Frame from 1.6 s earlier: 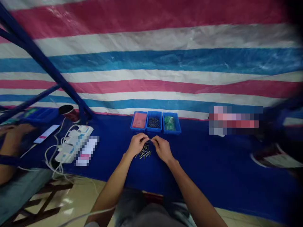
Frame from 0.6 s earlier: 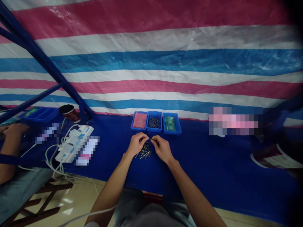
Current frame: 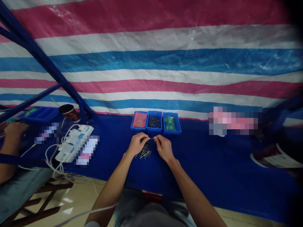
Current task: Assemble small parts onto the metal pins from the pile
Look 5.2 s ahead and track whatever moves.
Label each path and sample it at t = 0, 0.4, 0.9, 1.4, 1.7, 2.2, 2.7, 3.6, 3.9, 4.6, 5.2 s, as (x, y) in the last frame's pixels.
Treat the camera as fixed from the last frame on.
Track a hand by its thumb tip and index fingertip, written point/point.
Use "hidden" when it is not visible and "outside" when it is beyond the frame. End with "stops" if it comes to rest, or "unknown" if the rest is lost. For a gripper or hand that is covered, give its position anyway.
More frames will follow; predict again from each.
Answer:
thin metal pin: (152, 139) (152, 139) (152, 139) (157, 124) hidden hidden hidden hidden hidden hidden hidden
thin metal pin: hidden hidden hidden hidden hidden (147, 155) (150, 147) (150, 138) stops
right hand: (156, 138)/(155, 143) (156, 138)/(154, 140) (158, 138)/(156, 139) (159, 124)/(159, 122) (153, 147)/(152, 148) (149, 155)/(147, 156) (153, 146)/(151, 148) (152, 138)/(152, 138) stops

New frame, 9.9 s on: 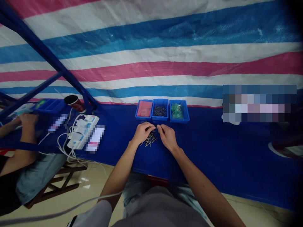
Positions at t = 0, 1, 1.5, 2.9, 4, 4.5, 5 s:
right hand: (158, 126)/(159, 133) (157, 128)/(156, 130) (157, 128)/(158, 132) (156, 128)/(155, 125) (158, 126)/(158, 132) (158, 126)/(158, 132) (157, 128)/(157, 129)

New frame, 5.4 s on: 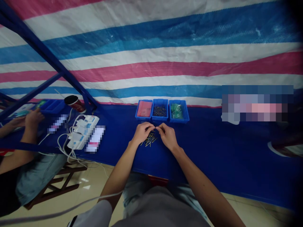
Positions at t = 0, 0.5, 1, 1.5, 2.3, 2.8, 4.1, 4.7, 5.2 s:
thin metal pin: hidden hidden hidden hidden hidden hidden (156, 138) (155, 124) (153, 125)
left hand: (154, 127)/(155, 129) (154, 126)/(154, 129) (154, 126)/(154, 129) (154, 127)/(154, 129) (155, 127)/(155, 129) (154, 126)/(154, 129) (149, 121)/(150, 124) (152, 124)/(153, 125) (153, 125)/(153, 128)
right hand: (157, 127)/(159, 132) (156, 128)/(157, 125) (158, 127)/(158, 130) (158, 126)/(160, 132) (159, 126)/(161, 134) (160, 127)/(157, 128) (158, 137)/(157, 140) (158, 122)/(157, 124) (155, 126)/(152, 127)

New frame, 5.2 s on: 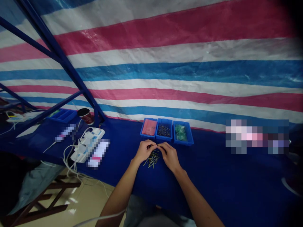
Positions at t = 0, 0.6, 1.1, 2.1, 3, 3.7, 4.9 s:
right hand: (159, 147)/(156, 147) (160, 146)/(158, 149) (160, 145)/(161, 153) (161, 145)/(161, 151) (161, 146)/(159, 147) (161, 146)/(159, 149) (161, 146)/(159, 146)

